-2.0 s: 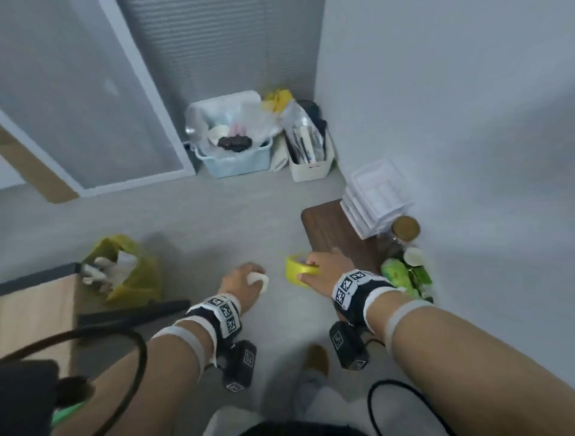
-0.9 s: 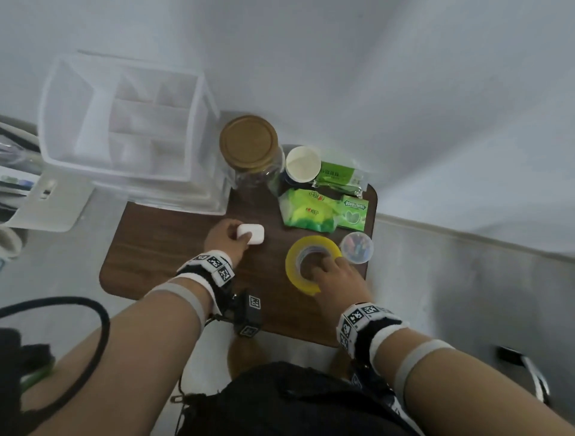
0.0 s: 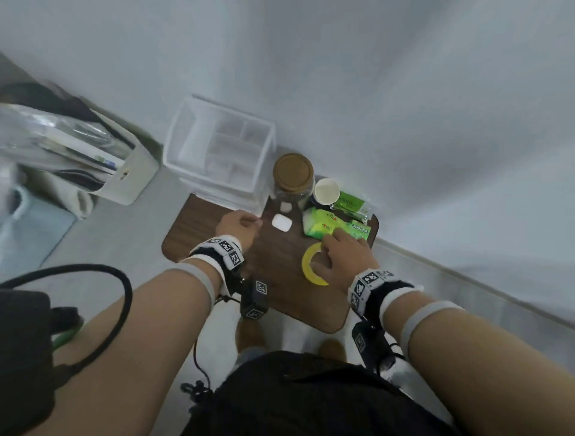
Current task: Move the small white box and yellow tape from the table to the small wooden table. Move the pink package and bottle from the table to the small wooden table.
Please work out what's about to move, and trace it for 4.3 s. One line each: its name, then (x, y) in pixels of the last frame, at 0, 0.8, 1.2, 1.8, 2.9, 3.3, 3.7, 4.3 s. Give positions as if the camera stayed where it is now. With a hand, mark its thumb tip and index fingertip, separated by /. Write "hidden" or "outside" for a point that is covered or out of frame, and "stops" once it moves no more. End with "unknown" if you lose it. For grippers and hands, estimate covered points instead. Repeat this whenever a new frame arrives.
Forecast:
pink package: hidden hidden hidden hidden hidden hidden outside (282, 315)

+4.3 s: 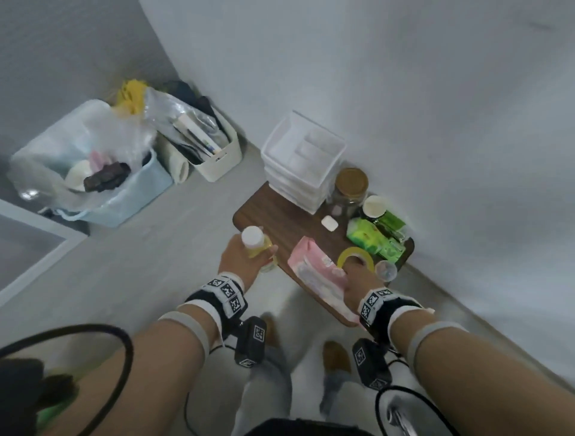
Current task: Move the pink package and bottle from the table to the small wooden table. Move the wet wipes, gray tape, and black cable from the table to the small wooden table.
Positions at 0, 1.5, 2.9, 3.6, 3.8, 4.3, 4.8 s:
pink package: (319, 275) (328, 297) stops
white-capped bottle of yellow liquid: (259, 247) (327, 233) stops
left hand: (279, 248)/(261, 235) (300, 229)/(291, 218) unknown
right hand: (349, 286)/(347, 273) (345, 260)/(352, 255) unknown

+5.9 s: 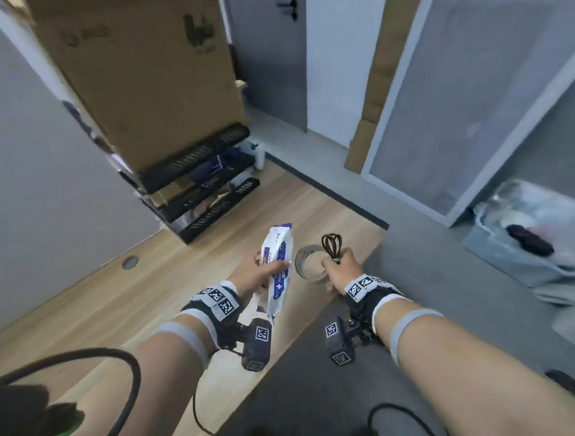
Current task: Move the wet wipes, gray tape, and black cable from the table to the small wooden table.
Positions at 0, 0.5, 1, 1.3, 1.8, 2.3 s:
white and purple wet wipes pack: (276, 269) outside outside outside outside outside
gray tape roll: (313, 263) outside outside outside outside outside
coiled black cable: (332, 247) outside outside outside outside (572, 430)
left hand: (289, 269)/(280, 262) outside/(537, 325) outside outside outside outside
right hand: (324, 260)/(332, 259) outside outside outside outside outside

